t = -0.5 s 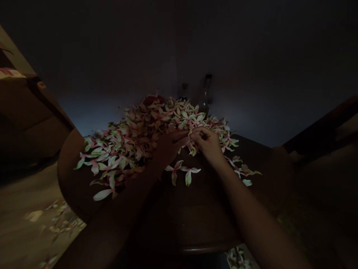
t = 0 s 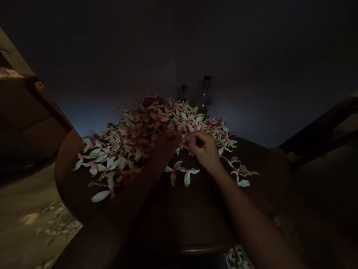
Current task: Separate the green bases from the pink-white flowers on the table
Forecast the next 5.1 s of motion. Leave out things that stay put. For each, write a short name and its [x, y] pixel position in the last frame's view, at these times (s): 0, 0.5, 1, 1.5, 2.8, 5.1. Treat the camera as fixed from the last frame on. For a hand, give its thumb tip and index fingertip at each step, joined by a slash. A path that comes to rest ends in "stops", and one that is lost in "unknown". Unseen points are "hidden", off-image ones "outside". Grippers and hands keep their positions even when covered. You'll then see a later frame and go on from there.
pink-white flower: [185, 142] [248, 137] hidden hidden hidden hidden
pink-white flower: hidden hidden [180, 137] [189, 140] hidden hidden
left hand: [180, 137]/[182, 141] [160, 125]/[159, 129] [176, 128]/[177, 129] [187, 139]/[190, 134] [161, 126]/[165, 127] [174, 128]/[175, 128]
right hand: [188, 142]/[187, 142] [252, 133]/[257, 135] [218, 132]/[223, 132] [190, 135]/[193, 138] unknown

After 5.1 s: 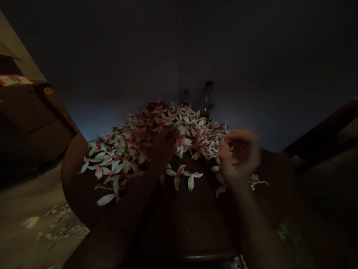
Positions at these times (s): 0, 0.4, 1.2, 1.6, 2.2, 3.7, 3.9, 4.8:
pink-white flower: [182, 142] [193, 147] [193, 148] [194, 149] [211, 141] hidden hidden hidden
pink-white flower: hidden hidden hidden hidden hidden [196, 148] [196, 148] [234, 138]
left hand: [178, 132]/[179, 132] [192, 145]/[195, 141] [192, 143]/[195, 141] [193, 143]/[194, 142] [166, 131]/[169, 135] [194, 143]/[198, 141] [195, 143]/[197, 141] [167, 132]/[169, 133]
right hand: [219, 140]/[224, 137] [195, 141]/[199, 143] [195, 141]/[198, 144] [194, 142]/[194, 145] [217, 138]/[216, 142] [198, 141]/[202, 144] [198, 141]/[201, 144] [244, 138]/[253, 139]

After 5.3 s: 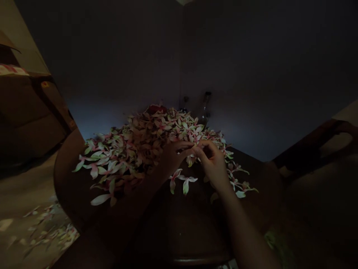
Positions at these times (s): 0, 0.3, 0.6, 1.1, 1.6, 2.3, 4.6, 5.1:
pink-white flower: [192, 153] [193, 154] [191, 155] [193, 155] [192, 155] [212, 151] hidden hidden
left hand: [194, 150]/[195, 146] [194, 150]/[195, 146] [194, 151]/[194, 148] [195, 152]/[194, 149] [190, 148]/[193, 151] [179, 138]/[177, 149] [187, 145]/[190, 144] unknown
right hand: [196, 148]/[197, 150] [196, 147]/[197, 149] [194, 148]/[197, 149] [195, 148]/[198, 149] [194, 150]/[195, 153] [215, 145]/[216, 149] [191, 150]/[184, 146] unknown

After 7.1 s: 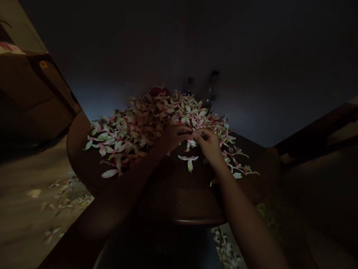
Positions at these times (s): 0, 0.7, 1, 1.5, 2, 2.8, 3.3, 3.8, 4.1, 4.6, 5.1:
pink-white flower: hidden hidden hidden hidden hidden [177, 126] [195, 134] [196, 136] [195, 133] [205, 130] hidden
left hand: [194, 136]/[194, 132] [193, 134]/[194, 130] [193, 134]/[195, 130] [193, 134]/[195, 130] [184, 125]/[185, 132] [174, 116]/[176, 120] [194, 132]/[200, 128] [196, 132]/[200, 128] [194, 128]/[197, 128] [174, 120]/[176, 123] [173, 117]/[176, 118]

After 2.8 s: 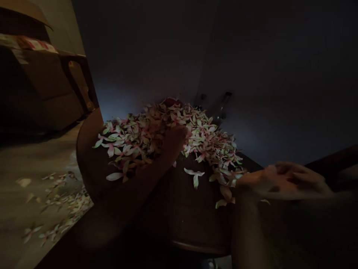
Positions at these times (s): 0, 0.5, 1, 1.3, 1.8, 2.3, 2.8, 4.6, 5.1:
pink-white flower: [189, 139] [207, 150] [208, 152] [207, 149] [220, 148] hidden hidden hidden hidden
pink-white flower: hidden hidden hidden hidden hidden [189, 138] [209, 151] hidden hidden
pink-white flower: hidden hidden hidden hidden hidden hidden hidden [196, 140] [209, 152]
left hand: [187, 129]/[188, 133] [206, 147]/[212, 145] [208, 148]/[212, 145] [207, 144]/[208, 145] [186, 132]/[187, 136] [187, 129]/[189, 131] [209, 150]/[213, 146] [193, 131]/[193, 136] [208, 150]/[212, 147]

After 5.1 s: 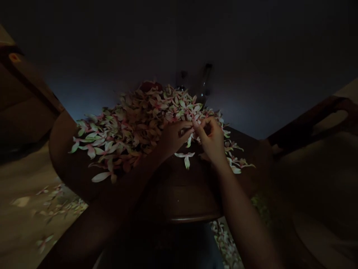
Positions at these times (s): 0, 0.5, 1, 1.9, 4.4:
pink-white flower: [193, 131] [190, 133] [189, 134] [190, 133] [216, 128]
left hand: [192, 129]/[195, 125] [191, 129]/[192, 127] [187, 128]/[190, 127] [189, 127]/[190, 131] unknown
right hand: [195, 124]/[200, 128] [193, 127]/[195, 129] [192, 129]/[192, 129] [194, 127]/[193, 130] [221, 127]/[215, 128]

